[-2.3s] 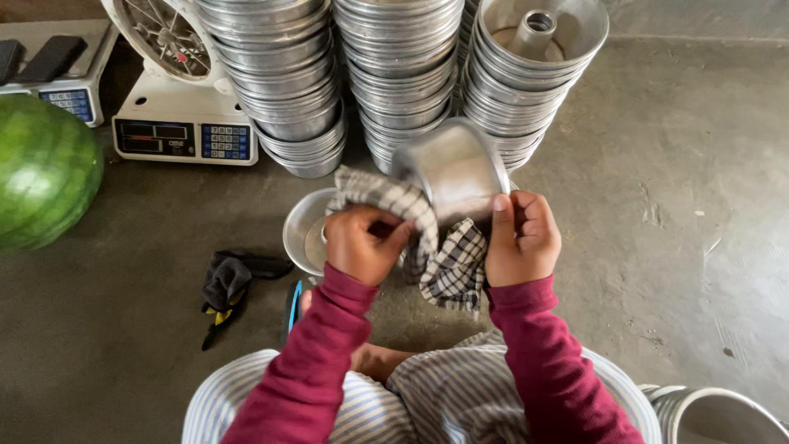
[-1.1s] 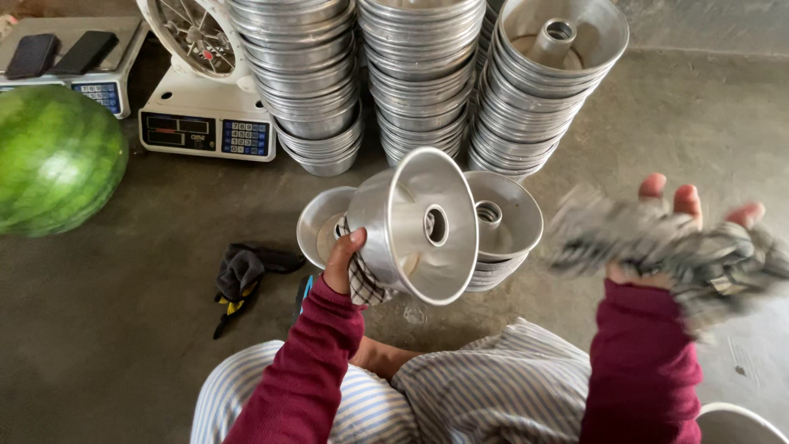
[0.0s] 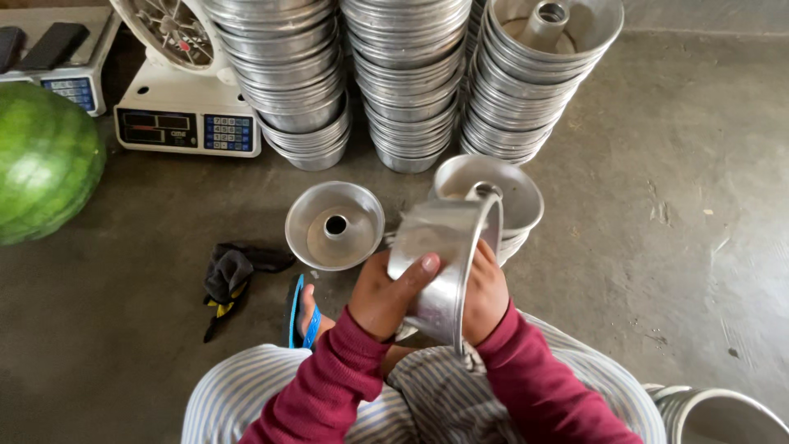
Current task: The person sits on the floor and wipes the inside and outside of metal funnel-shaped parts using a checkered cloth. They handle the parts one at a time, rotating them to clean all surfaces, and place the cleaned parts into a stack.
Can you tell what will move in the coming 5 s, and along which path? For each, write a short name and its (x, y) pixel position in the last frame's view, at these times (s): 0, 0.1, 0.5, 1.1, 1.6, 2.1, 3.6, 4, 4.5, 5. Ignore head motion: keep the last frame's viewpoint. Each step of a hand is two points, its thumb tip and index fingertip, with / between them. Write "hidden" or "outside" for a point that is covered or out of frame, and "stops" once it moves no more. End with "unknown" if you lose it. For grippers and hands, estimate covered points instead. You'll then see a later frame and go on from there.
aluminium tube cake pan: (446, 265) (439, 260) (518, 283) (498, 271) (567, 292) (423, 261) (742, 439) (670, 224) (619, 160) (619, 160)
aluminium tube cake pan: (491, 195) (491, 195) (491, 195) (491, 195) (491, 195) (491, 195) (491, 195) (491, 195) (491, 195) (437, 202)
light checkered cloth: (408, 268) (411, 264) (434, 237) (397, 237) (432, 255) (327, 235) (568, 343) (568, 343) (390, 294) (400, 277)
dark checkered cloth: (473, 341) (481, 342) hidden hidden hidden (572, 345) hidden (598, 304) (570, 250) (517, 273)
short stack of aluminium tube pans: (715, 419) (715, 419) (715, 419) (715, 419) (715, 419) (715, 419) (712, 431) (643, 236) (599, 173) (599, 173)
left hand: (430, 257)/(441, 257) (426, 258)/(436, 253) (493, 362)/(470, 303) (476, 318)/(470, 268) (472, 403)/(471, 287) (403, 333)/(397, 231) outside/(724, 426) (684, 368)/(638, 320) (404, 232)/(407, 220) (414, 225)/(399, 222)
right hand: (430, 283)/(421, 253) (437, 286)/(420, 251) (470, 271)/(459, 224) (454, 284)/(447, 244) (495, 311)/(482, 257) (557, 301)/(523, 279) outside/(730, 440) (647, 287)/(604, 288) (574, 227)/(587, 224) (508, 223)/(517, 218)

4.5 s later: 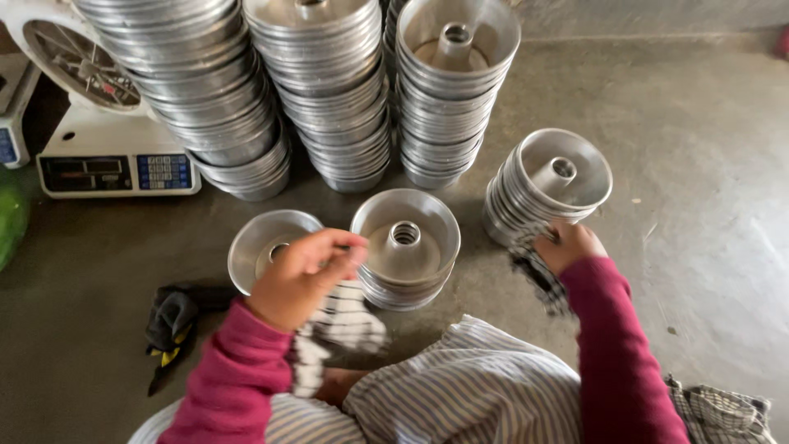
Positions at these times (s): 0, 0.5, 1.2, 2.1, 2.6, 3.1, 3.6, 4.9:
aluminium tube cake pan: (406, 237) (412, 233) (414, 234) (403, 221) (408, 227) (424, 219) (472, 189) (367, 237)
light checkered cloth: (335, 327) (362, 300) (357, 308) (352, 304) (348, 309) (330, 318) (303, 228) (306, 285)
dark checkered cloth: (538, 263) (485, 288) (494, 290) (472, 296) (480, 276) (476, 290) (474, 289) (407, 391)
left hand: (359, 258)/(365, 244) (380, 245)/(366, 242) (381, 246)/(368, 225) (370, 239)/(351, 245) (376, 255)/(371, 243) (335, 314)/(324, 298) (293, 241)/(284, 216) (296, 249)/(321, 221)
right hand: (539, 240)/(553, 236) (474, 239)/(483, 233) (486, 237)/(498, 225) (464, 237)/(475, 233) (481, 257)/(494, 256) (494, 243)/(504, 243) (511, 237)/(515, 220) (392, 322)/(393, 330)

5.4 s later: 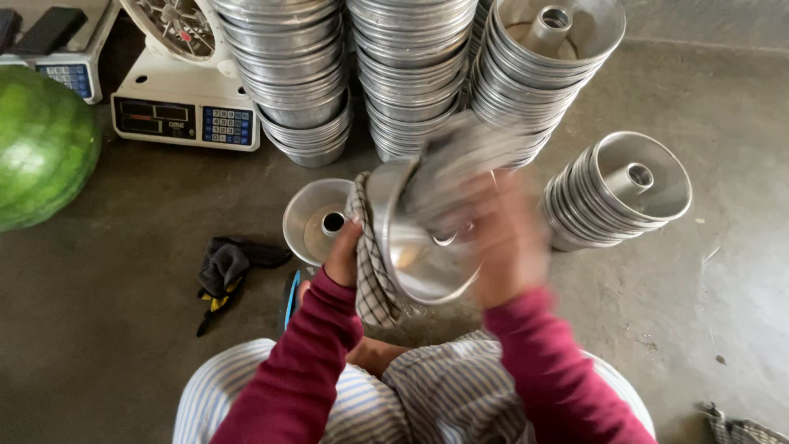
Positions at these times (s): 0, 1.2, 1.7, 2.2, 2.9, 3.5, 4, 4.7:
aluminium tube cake pan: (419, 232) (456, 256) (452, 256) (450, 264) (421, 223) (430, 240) (419, 240) (441, 219)
light checkered cloth: (372, 265) (404, 304) (405, 327) (408, 316) (372, 307) (374, 294) (370, 291) (395, 243)
dark checkered cloth: (459, 166) hidden hidden hidden (460, 206) (427, 295) (431, 302) (485, 240)
left hand: (358, 218)/(386, 201) (433, 279)/(443, 250) (420, 278)/(433, 236) (429, 266)/(436, 255) (349, 215)/(370, 200) (386, 235)/(395, 218) (382, 239)/(393, 212) (422, 251)/(413, 219)
right hand: (510, 194)/(480, 181) (436, 276)/(429, 258) (422, 292)/(421, 262) (425, 286)/(424, 253) (470, 253)/(464, 204) (407, 353)/(417, 301) (411, 339)/(410, 295) (445, 273)/(444, 239)

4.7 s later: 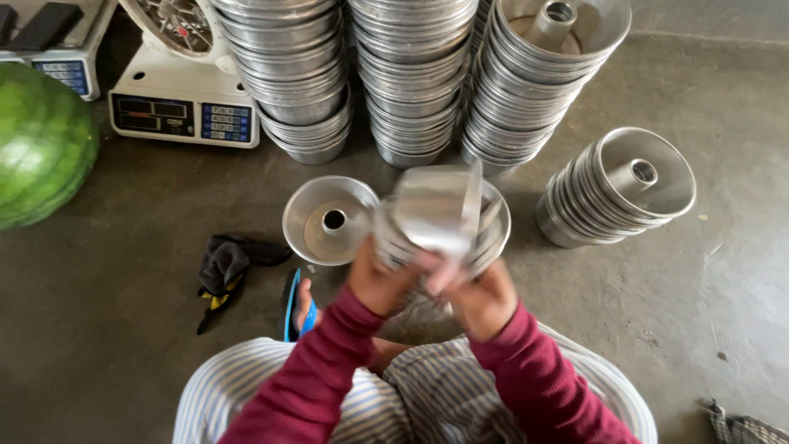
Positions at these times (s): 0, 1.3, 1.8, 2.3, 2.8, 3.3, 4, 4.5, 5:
aluminium tube cake pan: (438, 220) (647, 168) stops
aluminium tube cake pan: (494, 222) (448, 216) (451, 217) (462, 196) (455, 223) (476, 200) (461, 200) (417, 191) (421, 198)
light checkered cloth: (392, 244) (389, 245) (398, 238) (390, 253) (387, 263) (377, 232) (375, 220) (360, 243) (367, 230)
dark checkered cloth: (483, 241) (501, 251) (501, 249) (524, 239) (525, 250) (525, 246) (490, 288) (488, 286) (521, 195)
left hand: (420, 252)/(410, 219) (410, 228)/(383, 221) (412, 225)/(390, 223) (407, 230)/(396, 212) (404, 243)/(395, 225) (362, 224)/(368, 222) (378, 228)/(375, 213) (333, 221)/(351, 199) (357, 218)/(375, 210)
right hand: (442, 275)/(442, 240) (488, 230)/(501, 222) (496, 226)/(510, 216) (515, 230)/(534, 217) (513, 243)/(526, 238) (528, 230)/(543, 226) (509, 241)/(503, 226) (506, 230)/(490, 233) (563, 209)/(537, 183)

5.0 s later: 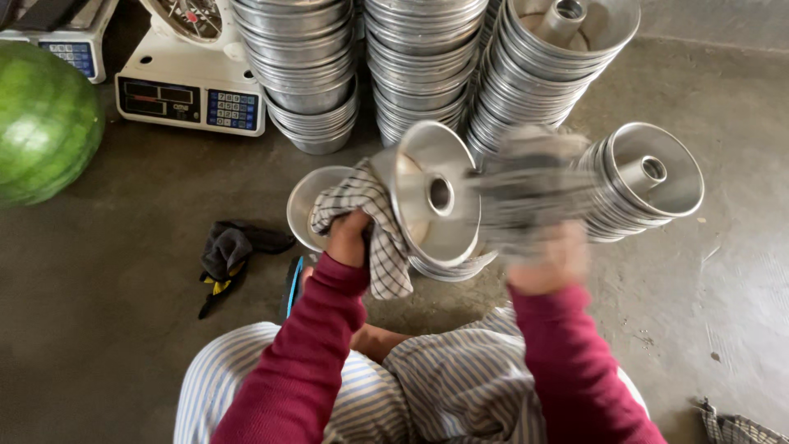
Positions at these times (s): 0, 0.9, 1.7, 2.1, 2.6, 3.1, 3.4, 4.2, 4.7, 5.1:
aluminium tube cake pan: (429, 194) (478, 234) (451, 246) (457, 248) (464, 249) (471, 246) (501, 264) (467, 265) (460, 262) (434, 259)
light checkered cloth: (374, 224) (406, 230) (410, 278) (426, 293) (427, 285) (424, 268) (433, 240) (422, 290) (405, 237) (373, 228)
dark checkered cloth: (530, 191) hidden hidden (518, 206) (520, 206) (533, 208) (531, 214) (526, 229) (526, 235) (491, 277)
left hand: (364, 213)/(382, 205) (436, 249)/(429, 257) (444, 248)/(441, 224) (448, 251)/(455, 221) (446, 241)/(447, 219) (455, 239)/(453, 219) (470, 330)/(459, 277) (472, 264)/(473, 235) (468, 269)/(469, 253) (403, 267)/(407, 223)
right hand: (571, 205)/(546, 180) (460, 220)/(464, 204) (445, 244)/(442, 217) (445, 268)/(445, 249) (446, 264)/(446, 249) (442, 232)/(451, 238) (445, 284)/(441, 226) (459, 251)/(466, 212) (445, 264)/(442, 236) (503, 254)/(510, 214)

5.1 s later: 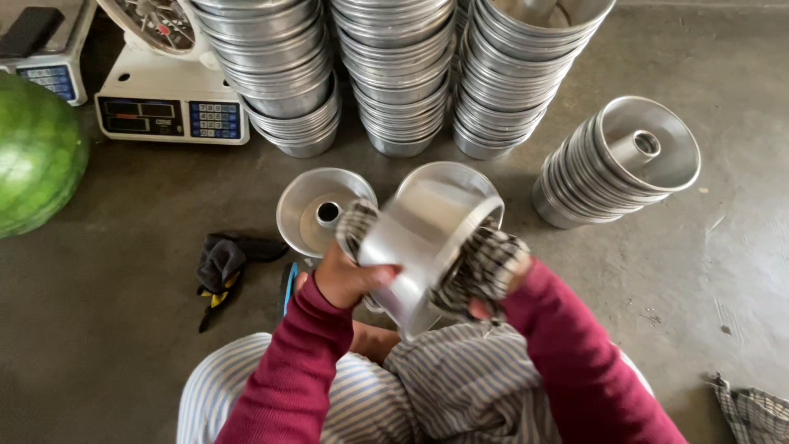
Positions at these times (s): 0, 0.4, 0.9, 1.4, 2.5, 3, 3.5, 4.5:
aluminium tube cake pan: (427, 253) (410, 231) (446, 239) (400, 249) (651, 140) stops
aluminium tube cake pan: (450, 179) (450, 179) (450, 179) (450, 179) (450, 179) (450, 179) (410, 215) (408, 213)
light checkered cloth: (356, 228) (373, 296) (379, 236) (338, 220) (362, 232) (375, 235) (389, 245) (393, 249)
dark checkered cloth: (483, 269) (445, 194) (494, 221) (426, 208) (686, 155) (497, 250) (497, 256) (497, 241)
left hand: (388, 266)/(393, 220) (368, 221)/(390, 206) (420, 266)/(415, 229) (360, 213)/(385, 209) (347, 185)/(358, 184) (403, 225)/(379, 226) (400, 228)/(381, 225) (422, 253)/(395, 248)
right hand: (494, 245)/(499, 203) (430, 255)/(428, 197) (562, 216)/(463, 194) (416, 261)/(413, 225) (694, 145)/(705, 154) (494, 225)/(501, 209) (491, 226)/(503, 218) (436, 256)/(448, 254)

